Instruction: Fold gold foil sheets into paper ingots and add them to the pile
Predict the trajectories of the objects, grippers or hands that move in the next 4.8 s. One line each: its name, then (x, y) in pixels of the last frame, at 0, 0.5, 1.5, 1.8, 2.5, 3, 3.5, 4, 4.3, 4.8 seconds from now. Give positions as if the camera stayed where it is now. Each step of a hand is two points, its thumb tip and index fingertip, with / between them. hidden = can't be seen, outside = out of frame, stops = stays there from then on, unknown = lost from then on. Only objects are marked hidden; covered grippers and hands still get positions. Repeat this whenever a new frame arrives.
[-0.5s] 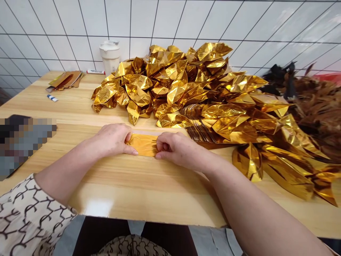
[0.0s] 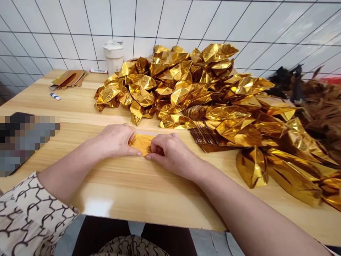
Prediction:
gold foil sheet: (142, 143) (143, 142) (146, 144) (147, 144) (149, 145) (147, 147) (145, 148) (150, 148) (148, 150) (147, 150)
left hand: (140, 152)/(129, 143) (142, 152)/(130, 143) (127, 150)/(122, 141) (125, 149)/(127, 136) (126, 147)/(135, 140) (124, 148)/(135, 150) (121, 149)/(135, 151) (147, 152)/(147, 157) (139, 149)/(136, 150) (128, 148)/(122, 146)
right hand: (146, 155)/(155, 155) (147, 153)/(156, 154) (168, 155)/(174, 156) (172, 155)/(177, 150) (165, 148)/(165, 150) (161, 159)/(160, 158) (161, 170)/(152, 164) (158, 175)/(143, 158) (157, 155)/(152, 157) (170, 154)/(172, 156)

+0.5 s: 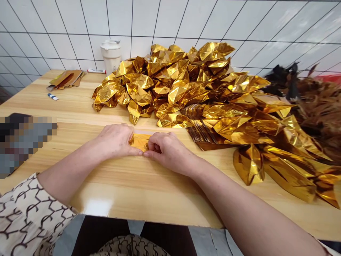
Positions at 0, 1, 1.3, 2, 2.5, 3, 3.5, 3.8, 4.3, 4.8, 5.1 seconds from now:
gold foil sheet: (141, 142) (144, 143) (145, 143) (147, 144) (145, 146) (143, 147) (148, 147) stops
left hand: (140, 151)/(128, 142) (125, 150)/(120, 141) (123, 148)/(125, 136) (124, 147)/(133, 139) (122, 147)/(133, 150) (119, 149)/(133, 150) (145, 151)/(145, 156) (138, 148)/(134, 149) (127, 147)/(121, 145) (125, 149)/(120, 148) (125, 150)/(120, 149)
right hand: (145, 152)/(154, 153) (166, 154)/(172, 154) (170, 154)/(175, 149) (163, 147)/(163, 149) (159, 157)/(158, 157) (159, 169)/(150, 163) (156, 174)/(141, 157) (155, 154)/(150, 156) (168, 153)/(170, 155) (168, 151)/(171, 152) (170, 151)/(172, 152)

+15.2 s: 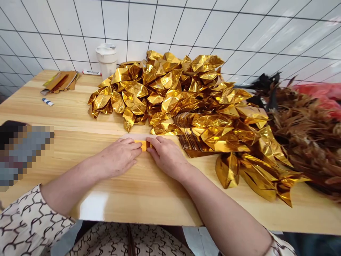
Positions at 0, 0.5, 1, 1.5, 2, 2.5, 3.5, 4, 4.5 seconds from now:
left hand: (137, 159)/(140, 156) (121, 148)/(125, 154) (120, 147)/(125, 150) (123, 140)/(130, 145) (127, 137)/(134, 138) (127, 139)/(124, 137) (127, 138)/(119, 139) (126, 143)/(131, 147) (124, 144)/(130, 149)
right hand: (150, 147)/(146, 142) (160, 146)/(151, 139) (140, 157)/(134, 150) (138, 160)/(132, 150) (138, 161)/(133, 153) (134, 164)/(130, 150) (132, 163)/(129, 149) (140, 163)/(133, 154) (167, 152)/(155, 150)

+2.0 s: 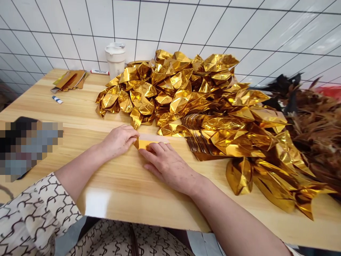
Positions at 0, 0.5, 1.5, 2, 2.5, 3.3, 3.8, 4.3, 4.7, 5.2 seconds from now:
gold foil sheet: (146, 142) (145, 143) (144, 142) (146, 144) (151, 145) stops
left hand: (133, 137)/(140, 138) (133, 139)/(130, 137) (133, 138)/(125, 139) (133, 143)/(137, 147) (131, 144)/(135, 149) (150, 169)/(157, 152) (153, 172)/(157, 153) (153, 171)/(156, 154) (153, 171)/(156, 154) (151, 164)/(155, 152)
right hand: (144, 162)/(139, 153) (140, 164)/(136, 150) (138, 164)/(135, 149) (146, 164)/(139, 154) (174, 154)/(161, 152) (161, 144)/(163, 148) (158, 146)/(163, 144) (164, 141)/(166, 143) (156, 146)/(161, 143) (162, 140)/(163, 139)

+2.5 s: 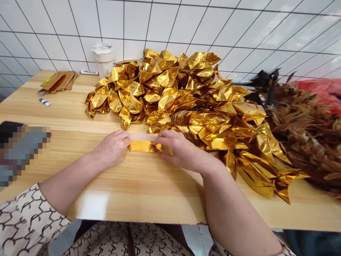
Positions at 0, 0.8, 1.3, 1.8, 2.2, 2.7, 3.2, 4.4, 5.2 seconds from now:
left hand: (122, 143)/(127, 148) (141, 166)/(148, 149) (145, 169)/(148, 150) (144, 168)/(147, 151) (144, 169)/(147, 152) (142, 161)/(146, 150) (124, 139)/(131, 135) (132, 148)/(133, 145) (137, 153)/(136, 144)
right hand: (164, 150)/(152, 149) (152, 141)/(154, 145) (149, 143)/(154, 141) (154, 138)/(157, 140) (147, 143)/(152, 140) (152, 137)/(154, 136) (152, 140)/(152, 139) (147, 149)/(142, 145) (143, 155)/(139, 143)

